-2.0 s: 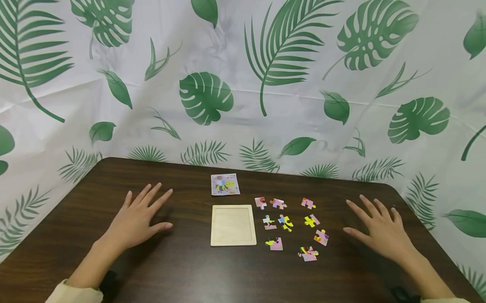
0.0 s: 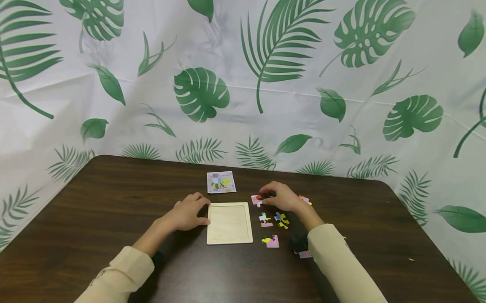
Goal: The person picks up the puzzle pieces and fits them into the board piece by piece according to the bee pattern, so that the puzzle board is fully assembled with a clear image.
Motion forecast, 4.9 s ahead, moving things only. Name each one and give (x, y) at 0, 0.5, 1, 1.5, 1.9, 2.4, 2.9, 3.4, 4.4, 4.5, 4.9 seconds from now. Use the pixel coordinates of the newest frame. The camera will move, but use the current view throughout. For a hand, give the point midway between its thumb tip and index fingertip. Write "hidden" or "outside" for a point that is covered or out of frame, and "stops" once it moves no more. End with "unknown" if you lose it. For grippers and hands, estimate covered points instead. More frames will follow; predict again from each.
pink corner puzzle piece with red spot: (257, 200) (256, 200) (257, 200) (258, 200) (259, 198) (244, 201) (231, 212) (227, 214) (218, 212) stops
right hand: (264, 198) (262, 200) (263, 200) (263, 200) (265, 197) (251, 201) (238, 212) (233, 214) (225, 212) stops

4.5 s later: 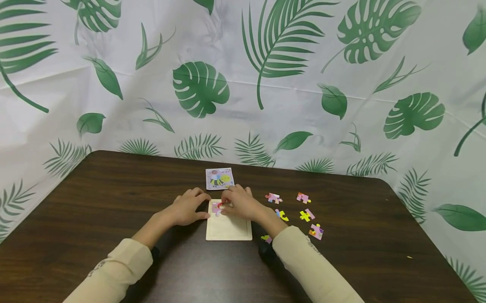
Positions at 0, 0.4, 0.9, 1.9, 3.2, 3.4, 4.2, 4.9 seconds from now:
right hand: (224, 209) (224, 210) (225, 208) (275, 196) (279, 199) stops

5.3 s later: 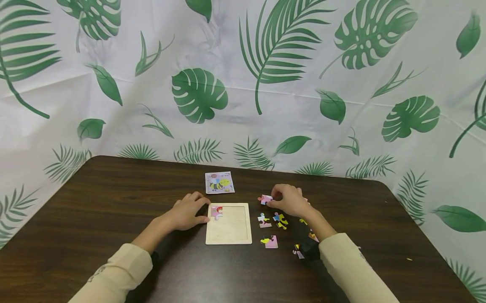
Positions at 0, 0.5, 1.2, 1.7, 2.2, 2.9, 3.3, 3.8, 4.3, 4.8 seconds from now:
pink edge puzzle piece with red tab: (266, 199) (246, 208) (229, 213) stops
right hand: (272, 202) (252, 210) (235, 215) (234, 215) (233, 215) (234, 215) (233, 214) (233, 215) (234, 213) (246, 207)

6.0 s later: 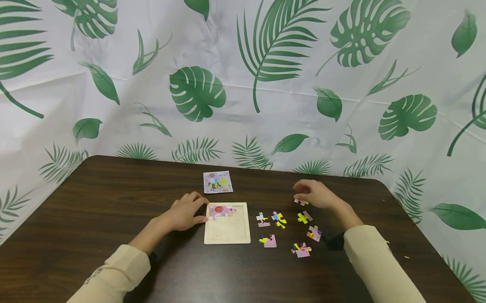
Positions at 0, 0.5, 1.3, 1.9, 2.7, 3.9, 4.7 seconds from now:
pink corner puzzle piece with yellow tab: (301, 200) (301, 200) (299, 201) (301, 202) (301, 203) (299, 201) (269, 203)
right hand: (297, 193) (303, 198) (299, 202) (303, 201) (304, 202) (304, 201) (274, 204)

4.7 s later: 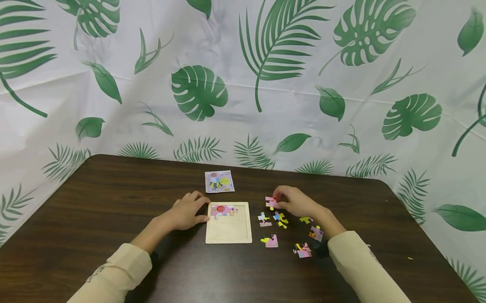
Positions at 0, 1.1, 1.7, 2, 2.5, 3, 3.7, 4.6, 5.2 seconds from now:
pink corner puzzle piece with yellow tab: (271, 203) (240, 210) stops
right hand: (276, 204) (245, 211) (245, 211) (244, 211) (244, 211) (243, 212) (243, 212) (245, 212) (256, 211)

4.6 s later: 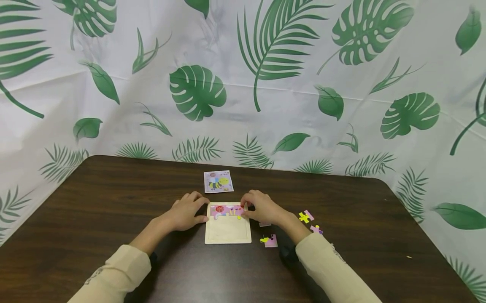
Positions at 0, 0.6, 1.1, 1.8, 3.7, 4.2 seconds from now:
white, pink and yellow puzzle piece: (264, 224) (264, 224) (264, 224) (263, 220) (238, 218) (222, 223)
right hand: (244, 211) (255, 210) (267, 219) (269, 222) (244, 218) (229, 224)

